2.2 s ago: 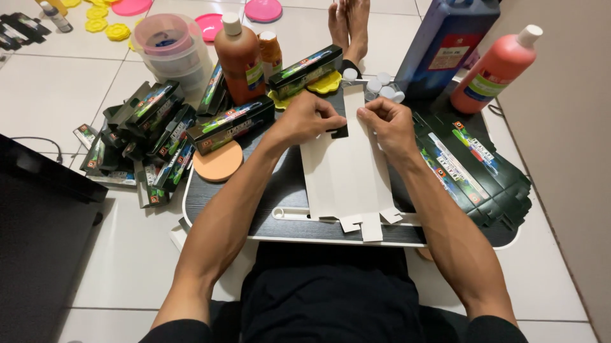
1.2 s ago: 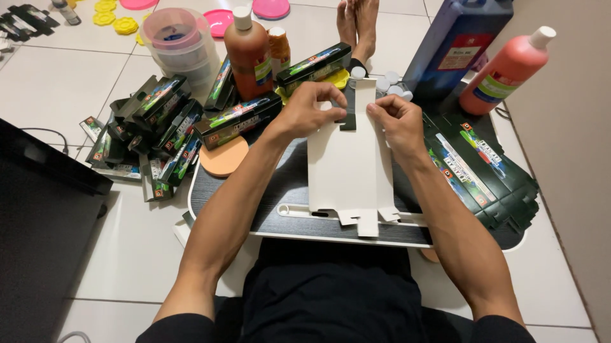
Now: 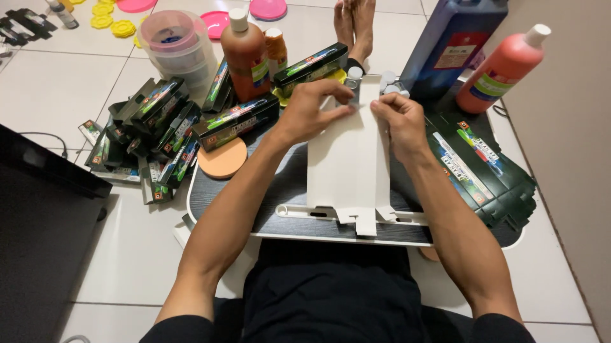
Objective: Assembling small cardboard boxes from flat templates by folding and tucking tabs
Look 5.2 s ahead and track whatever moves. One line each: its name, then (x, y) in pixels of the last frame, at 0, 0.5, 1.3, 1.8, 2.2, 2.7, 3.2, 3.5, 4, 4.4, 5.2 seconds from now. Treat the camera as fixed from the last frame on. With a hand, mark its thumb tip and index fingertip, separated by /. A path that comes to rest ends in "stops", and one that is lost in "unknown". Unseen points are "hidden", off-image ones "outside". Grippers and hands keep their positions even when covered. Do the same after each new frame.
dark green printed cardboard box template with white inside: (350, 157) (353, 160) (355, 158) (356, 152) (360, 154) (363, 157) (357, 154) (356, 152) (359, 151) (359, 142) (357, 127)
left hand: (354, 113)/(356, 95) (355, 112)/(351, 100) (349, 118)/(339, 94) (341, 106)/(340, 73) (347, 110)/(346, 100) (342, 118)/(339, 119) (341, 106)/(335, 113) (337, 103)/(334, 107) (346, 98)/(345, 96) (332, 99)/(343, 75) (348, 101)/(344, 110)
right hand: (373, 104)/(375, 105) (373, 102)/(376, 102) (373, 103)/(376, 103) (380, 100)/(383, 101) (382, 100)/(386, 100) (381, 100)/(384, 99) (379, 101)/(384, 100) (382, 98)/(387, 98) (385, 96)/(389, 97) (392, 95)/(406, 81) (388, 91)/(415, 70)

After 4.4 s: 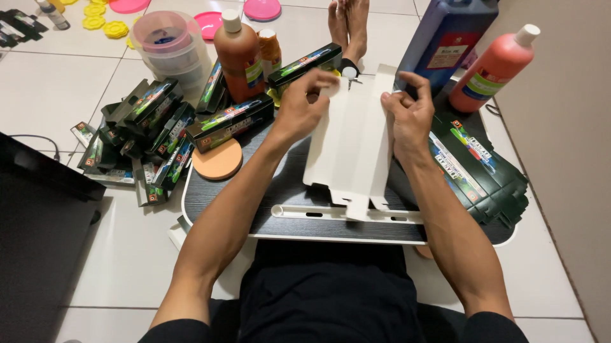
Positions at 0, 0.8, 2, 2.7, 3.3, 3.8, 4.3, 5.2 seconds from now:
dark green printed cardboard box template with white inside: (352, 141) (350, 126) (354, 112) (363, 106) (323, 64) (342, 80) (352, 91) (359, 100)
left hand: (324, 99)/(335, 74) (340, 100)/(337, 109) (372, 125)/(345, 76) (369, 100)/(352, 101) (323, 76)/(308, 75) (334, 89)/(321, 81) (364, 95)/(338, 94) (365, 101)/(351, 101)
right hand: (384, 93)/(398, 79) (380, 90)/(407, 68) (362, 104)/(374, 99) (372, 93)/(376, 89) (317, 140)/(318, 143) (364, 102)/(387, 76) (359, 104)/(364, 91) (354, 104)/(363, 102)

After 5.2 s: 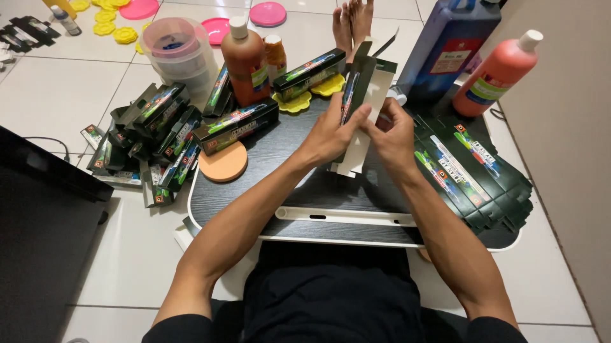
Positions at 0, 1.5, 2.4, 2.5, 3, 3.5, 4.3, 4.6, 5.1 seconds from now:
dark green printed cardboard box template with white inside: (363, 105) (362, 111) (371, 126) (373, 124) (380, 117) (382, 109) (351, 140) (351, 151) (367, 164)
left hand: (368, 106)/(355, 105) (379, 116)/(360, 119) (374, 142)/(357, 130) (375, 154)/(355, 128) (372, 150)/(352, 130) (370, 115)/(360, 112) (326, 104)/(328, 79) (340, 107)/(342, 94) (365, 112)/(369, 101)
right hand: (358, 109)/(367, 107) (377, 107)/(382, 105) (385, 95)/(392, 89) (387, 93)/(395, 89) (390, 94)/(400, 92) (378, 103)/(399, 94) (362, 142)/(366, 122) (378, 110)/(385, 100) (384, 101)/(375, 96)

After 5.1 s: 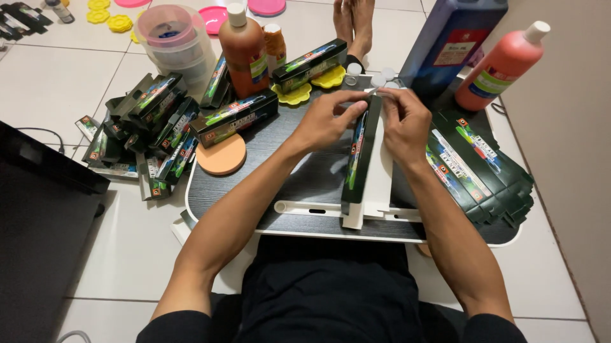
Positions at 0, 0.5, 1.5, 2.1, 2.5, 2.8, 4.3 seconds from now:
dark green printed cardboard box template with white inside: (368, 157) (355, 151) (364, 152) (382, 146) (384, 109) (378, 96) (363, 79)
left hand: (366, 105)/(371, 93) (368, 102)/(369, 86) (375, 108)/(372, 88) (372, 97)/(371, 79) (367, 98)/(362, 83) (361, 105)/(358, 96) (359, 119)/(356, 125)
right hand: (385, 93)/(377, 88) (384, 97)/(377, 96) (375, 102)/(376, 96) (403, 93)/(389, 95) (396, 94)/(407, 84) (391, 105)/(395, 110) (367, 115)/(372, 109)

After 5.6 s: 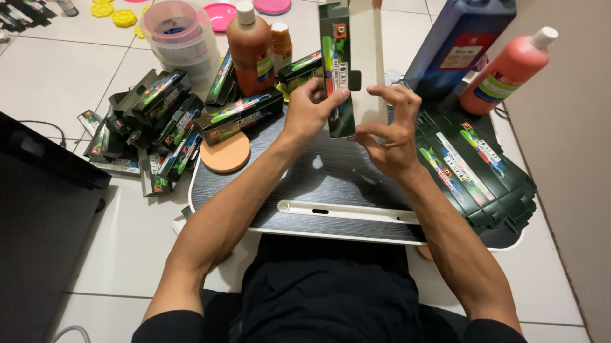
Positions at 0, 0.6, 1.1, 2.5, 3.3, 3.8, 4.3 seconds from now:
dark green printed cardboard box template with white inside: (350, 71) (338, 73) (358, 101) (349, 121) (353, 112) stops
left hand: (350, 90)/(340, 86) (331, 69)/(329, 66) (368, 115)/(342, 96) (339, 137)/(338, 137) (338, 151)/(346, 142) (337, 138)/(352, 108) (329, 137)/(346, 108)
right hand: (345, 133)/(353, 129) (350, 134)/(355, 137) (374, 116)/(379, 90) (352, 152)/(353, 154) (348, 142)/(349, 140) (341, 137)/(343, 135) (337, 138)/(338, 134)

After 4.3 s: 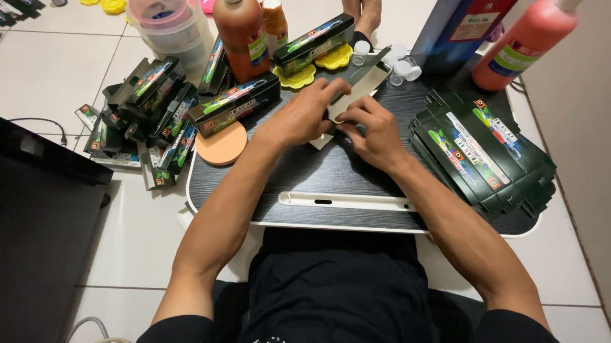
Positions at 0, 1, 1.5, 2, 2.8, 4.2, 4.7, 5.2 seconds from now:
dark green printed cardboard box template with white inside: (353, 95) (381, 79) (380, 76) (389, 94) (386, 100) (391, 54) (385, 57) (378, 59)
left hand: (329, 123)/(346, 90) (368, 97)/(369, 70) (368, 99)/(371, 73) (373, 112)/(378, 92) (372, 113)/(374, 95) (369, 99)/(366, 94) (363, 101)/(360, 93) (340, 73)/(329, 57)
right hand: (337, 123)/(339, 120) (382, 87)/(396, 73) (385, 92)/(389, 70) (417, 65)/(417, 70) (406, 67)/(403, 79) (365, 92)/(370, 89) (356, 95)/(363, 89) (418, 62)/(440, 41)

